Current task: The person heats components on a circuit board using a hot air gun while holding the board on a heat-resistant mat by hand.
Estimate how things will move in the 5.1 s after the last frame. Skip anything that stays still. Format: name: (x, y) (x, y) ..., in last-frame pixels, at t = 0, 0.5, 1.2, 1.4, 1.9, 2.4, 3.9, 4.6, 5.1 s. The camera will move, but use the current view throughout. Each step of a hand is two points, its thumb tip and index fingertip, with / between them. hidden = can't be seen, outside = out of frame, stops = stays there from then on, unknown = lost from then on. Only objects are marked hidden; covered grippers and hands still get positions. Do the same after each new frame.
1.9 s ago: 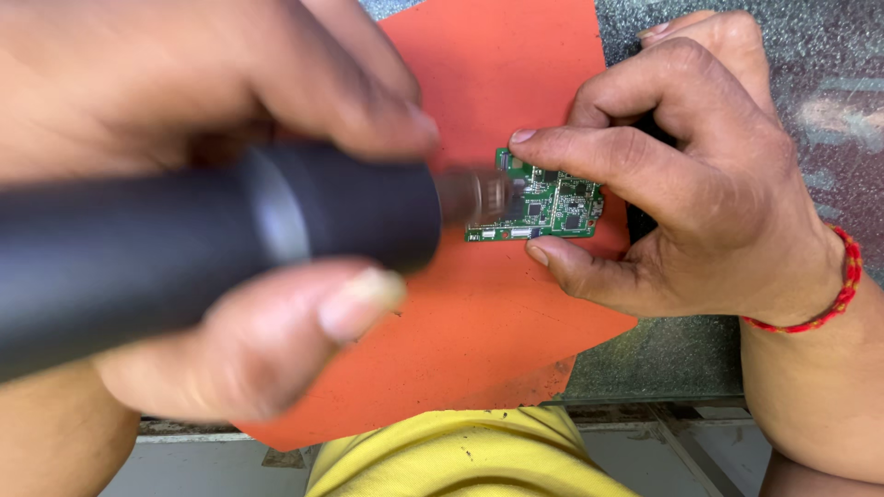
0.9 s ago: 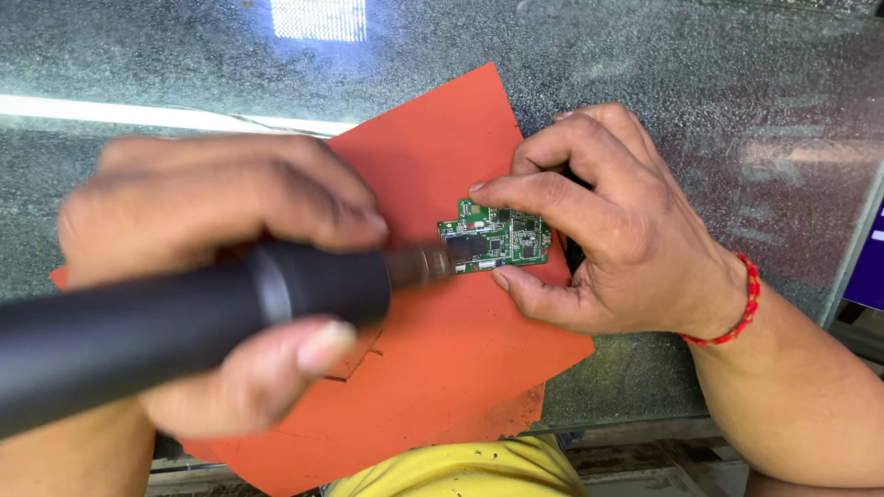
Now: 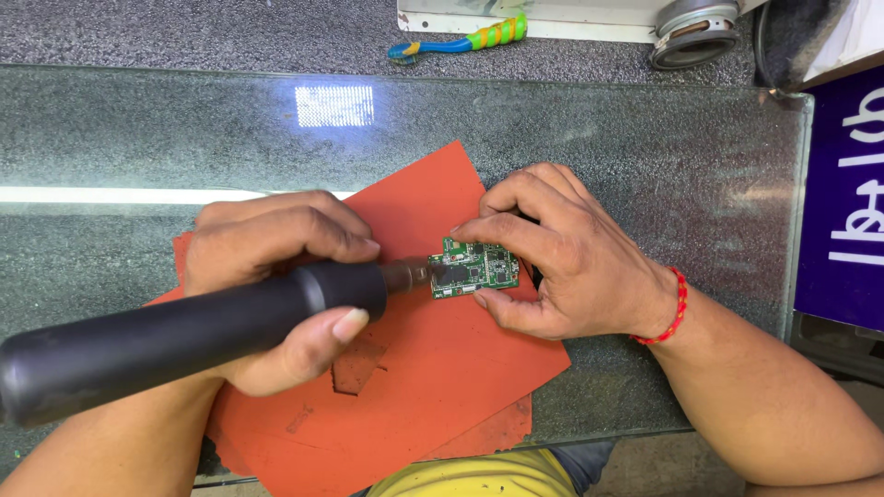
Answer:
black hot air gun: (221, 329) (223, 334) (235, 350) (231, 335) (226, 344) (218, 339) (193, 363) (216, 363) (229, 355)
small green circuit board: (474, 268) (476, 269) (477, 280) (478, 282) (477, 282) (477, 282) (476, 279) (470, 295) (471, 292)
left hand: (348, 324)/(350, 264) (352, 337)/(353, 275) (356, 349)/(357, 288) (357, 328)/(354, 271) (350, 344)/(354, 283) (347, 345)/(356, 285) (332, 329)/(332, 273) (342, 377)/(351, 308) (349, 380)/(352, 315)
right hand: (486, 302)/(465, 238) (489, 303)/(465, 242) (489, 311)/(467, 252) (489, 313)/(466, 253) (490, 312)/(466, 255) (491, 313)/(466, 255) (492, 307)/(475, 254) (485, 317)/(466, 265) (483, 317)/(465, 264)

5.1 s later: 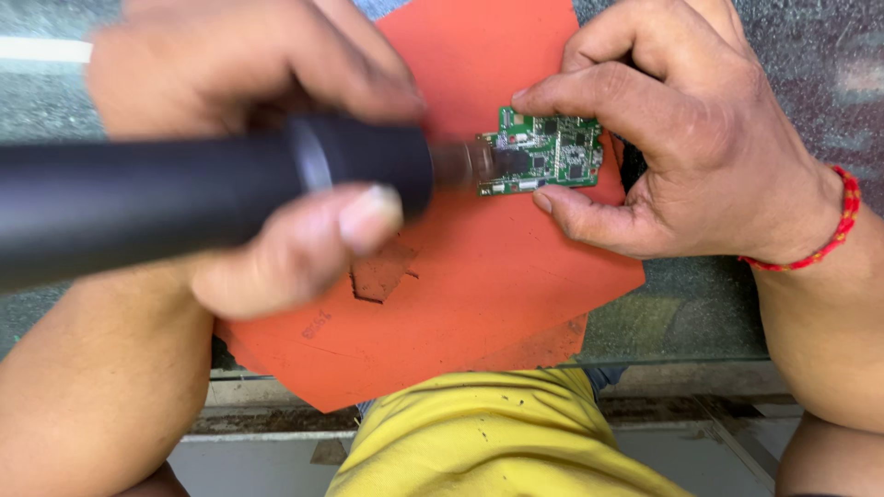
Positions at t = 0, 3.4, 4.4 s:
black hot air gun: (186, 193) (179, 232) (132, 222)
small green circuit board: (540, 155) (529, 147) (525, 120)
left hand: (376, 250)/(380, 159) (396, 315)/(410, 222) (383, 296)/(393, 203)
right hand: (550, 192)/(540, 108) (535, 183)/(516, 112) (551, 178)/(560, 111)

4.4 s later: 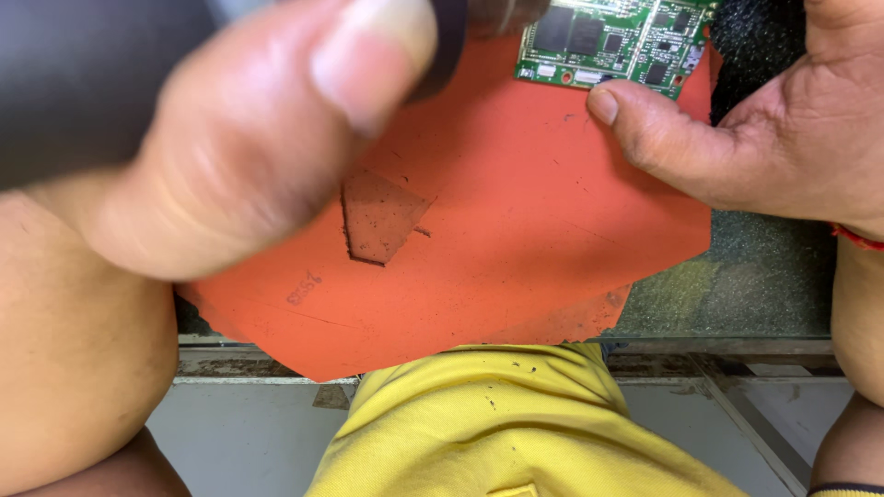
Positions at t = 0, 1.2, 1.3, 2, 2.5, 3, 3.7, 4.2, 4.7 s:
black hot air gun: (83, 76) (152, 193) (113, 92) (144, 194) (181, 217) (150, 215) (157, 207) (166, 204) (157, 202)
small green circuit board: (616, 33) (627, 51) (622, 45) (613, 54) (608, 56) (605, 53) (611, 51) (613, 49) (604, 53)
left hand: (419, 231)/(442, 112) (407, 267)/(426, 145) (421, 262)/(437, 145) (405, 276)/(424, 152) (408, 279)/(425, 157) (435, 265)/(445, 148) (438, 251)/(443, 141) (400, 274)/(414, 148) (424, 254)/(430, 134)
right hand: (632, 118)/(671, 19) (632, 112)/(655, 3) (627, 110)/(644, 6) (614, 124)/(628, 17) (600, 125)/(617, 12) (606, 120)/(621, 17) (602, 115)/(613, 2) stops

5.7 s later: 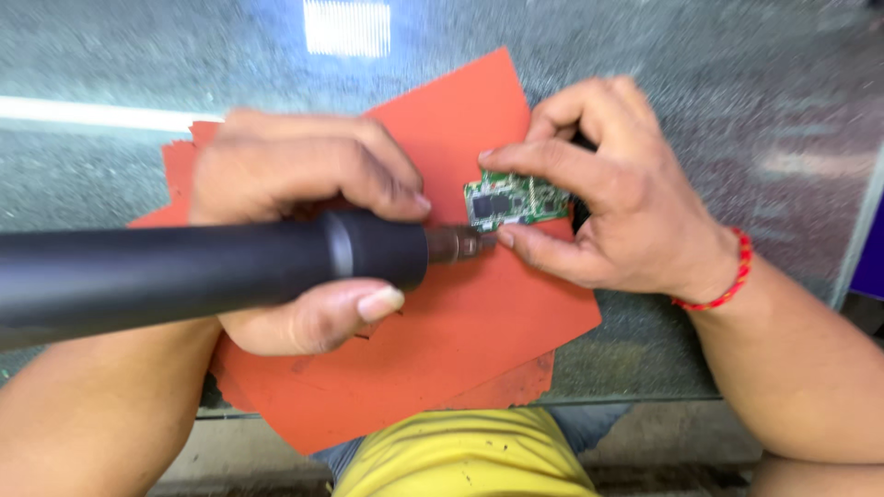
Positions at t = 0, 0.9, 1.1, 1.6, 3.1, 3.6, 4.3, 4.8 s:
black hot air gun: (228, 266) (233, 195) (220, 205) (216, 181) (216, 180) (223, 176) (207, 198) (226, 177)
small green circuit board: (518, 199) (508, 180) (508, 170) (504, 170) (500, 154) (495, 162) (487, 169) (490, 158)
left hand: (389, 283)/(386, 201) (379, 246)/(380, 192) (378, 234)/(368, 176) (375, 191)/(368, 146) (369, 176)/(350, 122) (376, 174)/(354, 120) (359, 242)/(353, 180) (373, 177)/(352, 123)
right hand: (510, 235)/(496, 162) (505, 216)/(499, 138) (504, 207)/(503, 124) (499, 210)/(501, 128) (481, 191)/(492, 98) (478, 211)/(482, 113) (486, 205)/(476, 120) (482, 194)/(481, 114)

